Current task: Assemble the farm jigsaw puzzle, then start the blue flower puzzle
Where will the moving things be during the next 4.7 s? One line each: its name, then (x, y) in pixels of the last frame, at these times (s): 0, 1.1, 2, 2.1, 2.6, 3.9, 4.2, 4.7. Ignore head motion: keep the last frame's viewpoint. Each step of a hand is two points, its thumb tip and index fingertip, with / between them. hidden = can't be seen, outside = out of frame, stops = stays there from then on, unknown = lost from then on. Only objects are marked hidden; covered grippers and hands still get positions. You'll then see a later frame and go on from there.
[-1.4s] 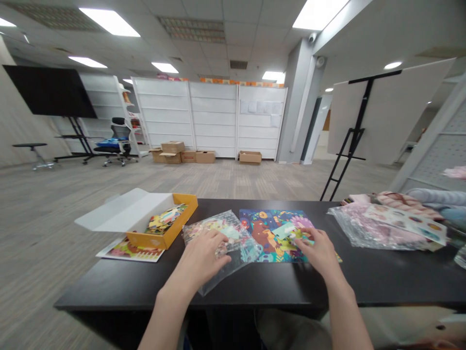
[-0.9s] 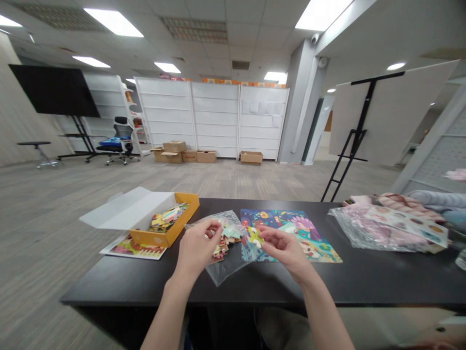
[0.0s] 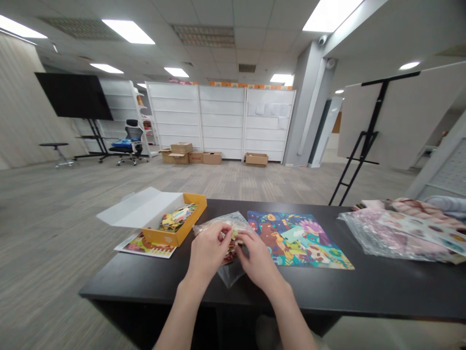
green patterned puzzle pieces: hidden (319, 256) (235, 238) hidden hidden hidden hidden hidden
yellow-green puzzle pieces: hidden hidden (295, 250) (295, 250) (295, 250) (309, 243) (271, 247) (240, 244)
left hand: (229, 232)/(230, 232) (231, 232)/(232, 233) (230, 232)/(233, 232) (230, 232)/(233, 232) (231, 235)/(234, 234) (233, 235)/(231, 236) (235, 230)/(235, 231) (238, 236)/(238, 236)
right hand: (240, 245)/(232, 239) (319, 246)/(324, 250) (238, 240)/(234, 240) (233, 239)/(229, 233) (246, 243)/(241, 243) (308, 244)/(312, 243) (275, 249)/(278, 246) (239, 241)/(239, 232)

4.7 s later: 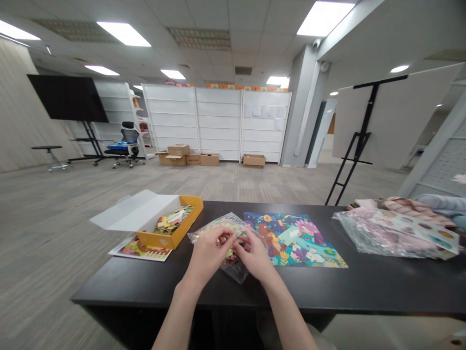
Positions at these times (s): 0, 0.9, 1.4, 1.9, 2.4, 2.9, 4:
pale mint puzzle pieces: (289, 234) (285, 235) (281, 241) (277, 244) (276, 240) (271, 241) hidden
left hand: (233, 238)/(234, 238) (236, 247)/(245, 246) (238, 249)/(249, 248) (247, 250)/(253, 250) (247, 253)/(253, 247) (232, 237)/(232, 236) (237, 242)/(242, 240)
right hand: (234, 242)/(235, 233) (291, 246)/(286, 242) (286, 247)/(290, 245) (287, 250)/(284, 239) (279, 238)/(280, 232) (275, 248)/(275, 237) (229, 254)/(224, 249)

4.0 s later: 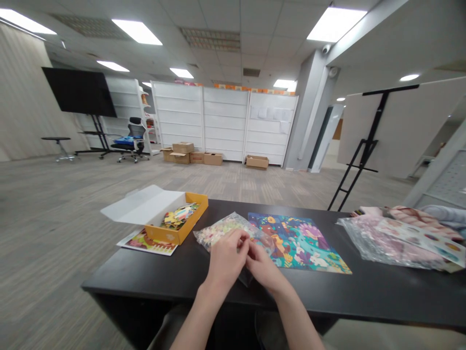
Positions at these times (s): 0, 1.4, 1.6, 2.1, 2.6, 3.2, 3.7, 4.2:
clear bag of puzzle pieces: (227, 237) (237, 246) (240, 243) (246, 240) (266, 246) (257, 238) (289, 229) (374, 232)
left hand: (243, 241)/(248, 240) (232, 290)/(234, 292) (236, 260)/(232, 267) (258, 251)/(258, 256) (241, 234)/(235, 227) (234, 230)/(235, 225) (288, 241)/(280, 229) (292, 272)/(295, 256)
right hand: (236, 252)/(230, 247) (269, 237)/(268, 242) (267, 236)/(268, 238) (266, 237)/(254, 250) (275, 229)/(268, 233) (310, 227)/(267, 223) unknown

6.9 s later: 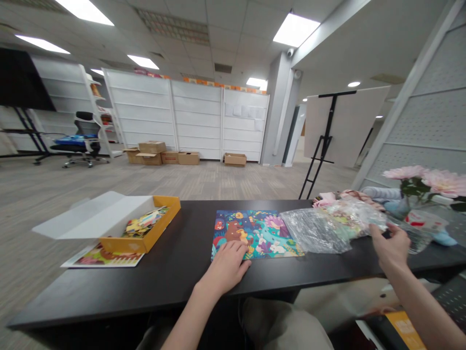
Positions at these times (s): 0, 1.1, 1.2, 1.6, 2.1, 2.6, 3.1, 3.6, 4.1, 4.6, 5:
empty clear plastic bag: (315, 231) (226, 228) (224, 233) (212, 235) (197, 232) (198, 230) (204, 228) (205, 224) stops
left hand: (249, 261)/(251, 253) (190, 217)/(195, 223) (194, 223)/(182, 220) (183, 231)/(183, 224) (216, 252)/(207, 232) (195, 243)/(196, 237) (198, 243)/(200, 238) (238, 260)/(242, 252) (235, 257)/(236, 246) (235, 256)/(236, 244) (232, 268)/(233, 251)
right hand: (370, 223)/(375, 221) (209, 251)/(210, 248) (201, 261)/(206, 257) (187, 274)/(192, 267) (232, 251)/(233, 244) (242, 254)/(242, 242) (242, 252)/(243, 241) (243, 253)/(243, 242) (245, 254)/(241, 244) (240, 251)/(237, 254) (247, 251)/(242, 247)

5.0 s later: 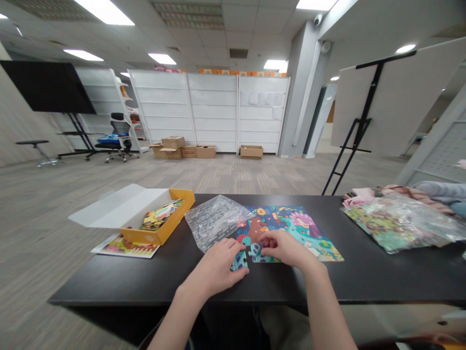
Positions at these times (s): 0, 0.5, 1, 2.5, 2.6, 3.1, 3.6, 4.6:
blue corner puzzle piece: (240, 262) hidden hidden (250, 269) (253, 274) stops
blue leaf-patterned puzzle piece: (256, 253) (255, 252) (256, 249) (255, 264) (255, 265) (255, 265) (255, 265) hidden
red and teal puzzle piece: (245, 240) (245, 240) (245, 240) (245, 240) (245, 240) (248, 241) (249, 241) (250, 262)
left hand: (245, 270)/(247, 251) (257, 263)/(255, 250) (255, 253)/(256, 246) (256, 272)/(258, 262) (251, 256)/(254, 250) (245, 245)/(248, 241) (243, 244)/(247, 239) (252, 275)/(253, 250)
right hand: (263, 252)/(257, 247) (266, 246)/(263, 249) (262, 243)/(262, 250) (262, 247)/(257, 243) (262, 247)/(258, 243) (263, 247)/(261, 245) (256, 247)/(253, 245) (263, 243)/(263, 240)

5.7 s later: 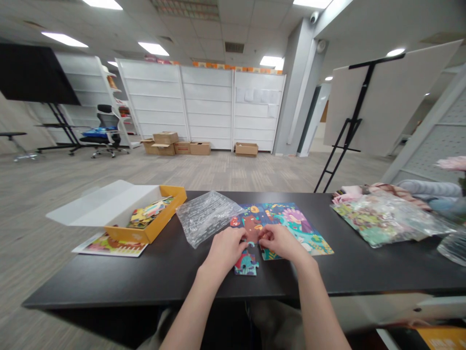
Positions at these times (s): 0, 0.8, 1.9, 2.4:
left hand: (245, 243)/(247, 241) (245, 238)/(249, 238) (249, 245)/(255, 225) (249, 242)/(255, 228)
right hand: (263, 243)/(260, 241) (261, 240)/(257, 234) (260, 242)/(251, 231) (255, 239)/(251, 234)

